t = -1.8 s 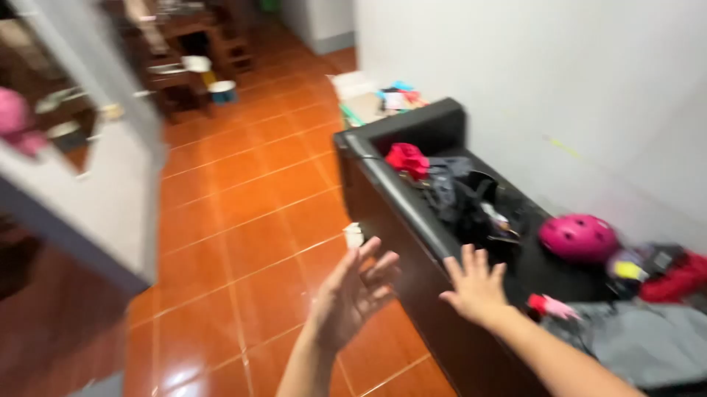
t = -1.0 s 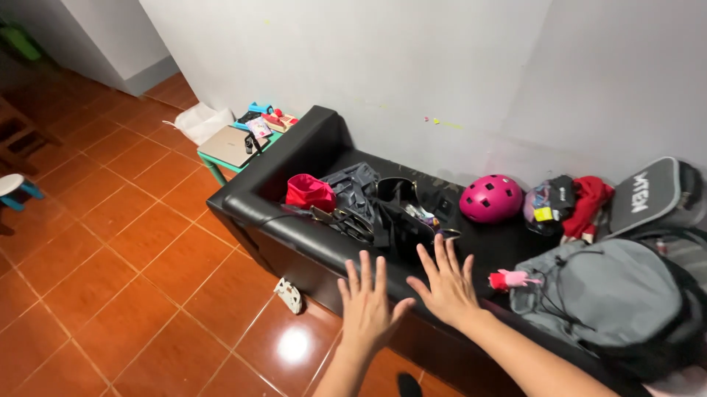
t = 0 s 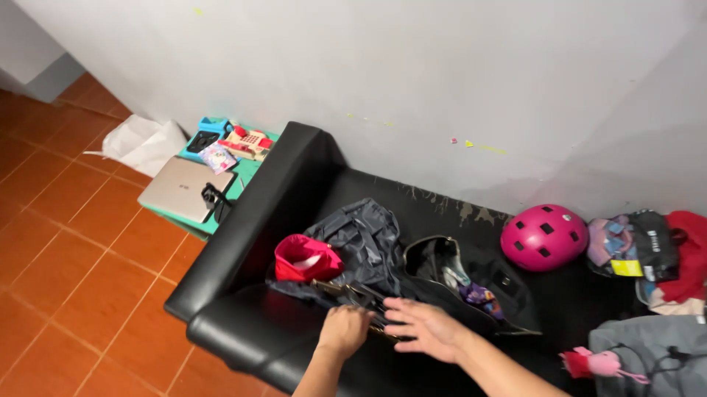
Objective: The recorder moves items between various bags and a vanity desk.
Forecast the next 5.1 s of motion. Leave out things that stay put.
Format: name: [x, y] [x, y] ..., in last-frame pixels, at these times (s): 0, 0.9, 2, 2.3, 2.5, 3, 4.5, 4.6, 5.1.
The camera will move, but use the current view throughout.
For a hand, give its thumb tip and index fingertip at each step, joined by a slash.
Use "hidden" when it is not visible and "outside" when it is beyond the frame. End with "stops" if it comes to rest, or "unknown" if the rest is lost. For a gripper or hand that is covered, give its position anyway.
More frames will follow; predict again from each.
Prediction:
red fabric pouch: [306, 260] [305, 272] outside outside outside outside hidden hidden hidden
left hand: [375, 318]/[367, 319] [317, 316]/[312, 303] [282, 385]/[272, 373] outside outside outside unknown
right hand: [404, 302]/[387, 303] [377, 300]/[375, 301] [297, 372]/[289, 370] outside outside outside unknown

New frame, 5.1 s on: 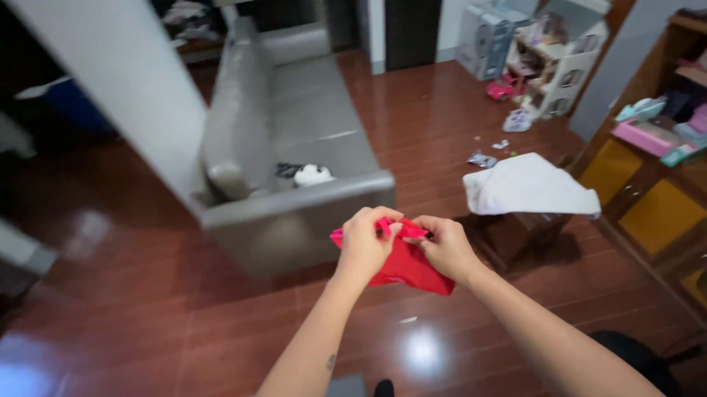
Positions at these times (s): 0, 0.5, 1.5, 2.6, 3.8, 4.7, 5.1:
red fabric pouch: [403, 260] [434, 225] [427, 93] [378, 36] [435, 48] hidden hidden
left hand: [398, 224]/[397, 216] [425, 188]/[424, 183] [385, 106]/[384, 105] [350, 16]/[349, 11] [379, 31]/[377, 30] [325, 52]/[316, 56] [347, 83]/[359, 96]
right hand: [411, 235]/[406, 231] [443, 196]/[439, 193] [441, 61]/[438, 64] [401, 31]/[398, 35] [431, 51]/[436, 55] [311, 43]/[288, 31] [321, 84]/[291, 77]

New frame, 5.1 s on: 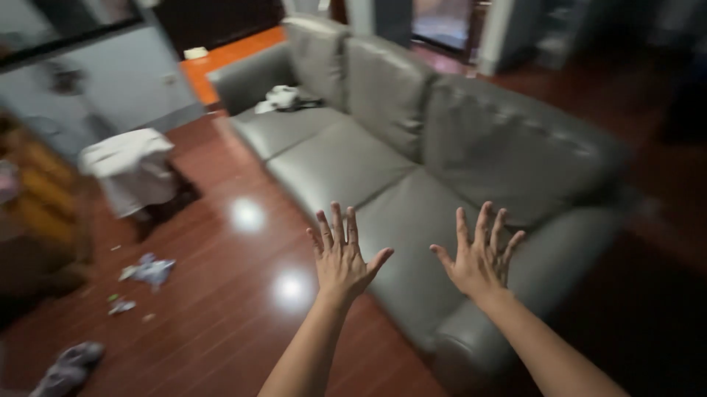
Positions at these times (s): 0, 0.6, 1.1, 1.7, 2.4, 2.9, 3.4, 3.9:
left hand: [390, 251]/[346, 208] [233, 181]/[194, 153] [199, 146]/[164, 128] [215, 81]/[189, 64] [208, 34]/[188, 18] outside outside outside
right hand: [435, 249]/[462, 211] [303, 165]/[312, 131] [245, 130]/[248, 101] [239, 76]/[240, 53] [241, 26]/[247, 10] outside outside outside

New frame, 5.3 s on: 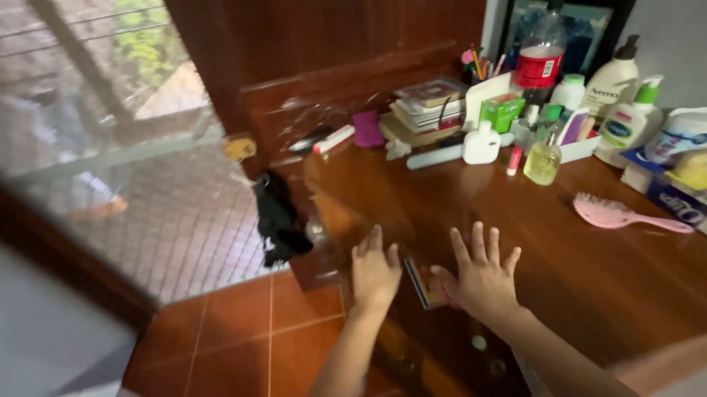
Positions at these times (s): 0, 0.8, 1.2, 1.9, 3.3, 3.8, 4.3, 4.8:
white LED light bar: [440, 156] [440, 156] [411, 156] [384, 176] [391, 161] [391, 166] [386, 155] [411, 204]
left hand: [391, 244]/[375, 226] [412, 176]/[393, 150] [387, 181]/[390, 170] [346, 205]/[350, 190] [360, 196]/[348, 188] [364, 224]/[384, 205] [362, 215]/[385, 200] [464, 173]/[464, 168]
right hand: [436, 271]/[458, 229] [450, 216]/[486, 197] [453, 204]/[478, 187] [458, 183]/[456, 164] [455, 154]/[463, 157] [462, 168]/[473, 172] [550, 240]/[571, 244] [491, 242]/[512, 237]

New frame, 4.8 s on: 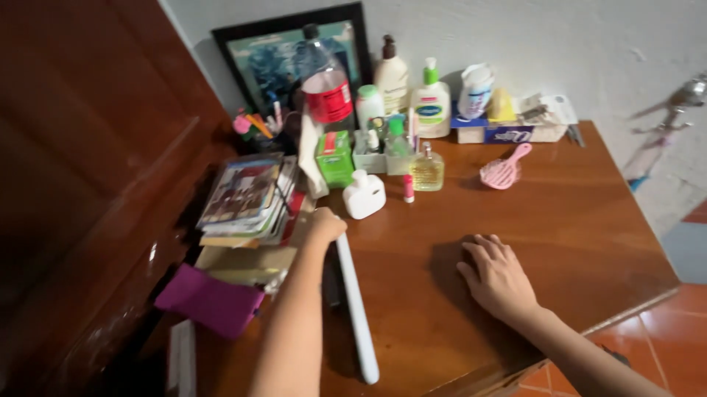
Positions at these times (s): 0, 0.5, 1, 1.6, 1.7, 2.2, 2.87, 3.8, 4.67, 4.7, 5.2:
white LED light bar: [353, 303] [360, 274] [360, 274] [360, 274] [360, 274] [360, 274] [360, 274] [367, 288] [366, 286] [367, 287] [357, 288]
white wipe: hidden hidden hidden [368, 210] [478, 213] [651, 236] [653, 169] [638, 249] [641, 284] [661, 274] [465, 277]
left hand: [340, 224]/[330, 219] [352, 212]/[313, 181] [325, 237]/[311, 216] [358, 205]/[353, 204] [448, 211]/[447, 205] [585, 229]/[575, 217] [440, 299]/[421, 295] [395, 346]/[362, 334] [385, 348]/[354, 318] [383, 348]/[354, 318] [356, 359]/[338, 325]
right hand: [464, 265]/[470, 244] [465, 260]/[475, 237] [587, 206]/[593, 184] [579, 210]/[575, 195] [579, 209]/[565, 197] [628, 236]/[625, 239] [597, 205]/[589, 179] [578, 287]/[562, 255] [586, 322]/[576, 280] [598, 304]/[587, 269] [435, 346]/[433, 288]

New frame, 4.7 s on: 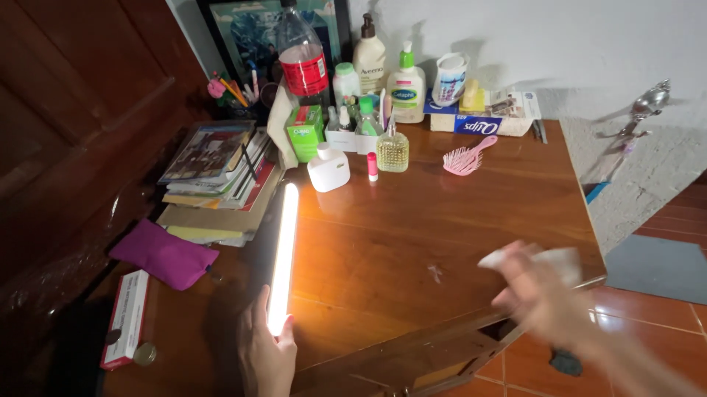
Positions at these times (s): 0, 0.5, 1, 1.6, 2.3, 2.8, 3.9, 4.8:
white LED light bar: [284, 260] [285, 263] [292, 276] [309, 299] hidden hidden hidden hidden
white wipe: [537, 265] [361, 256] [552, 257] [499, 257] hidden hidden hidden hidden
left hand: [290, 318]/[263, 287] [275, 328]/[259, 295] [250, 352]/[248, 327] outside outside outside unknown
right hand: [496, 292]/[493, 259] [324, 316]/[333, 264] [536, 310]/[523, 265] [505, 269]/[484, 247] outside outside unknown

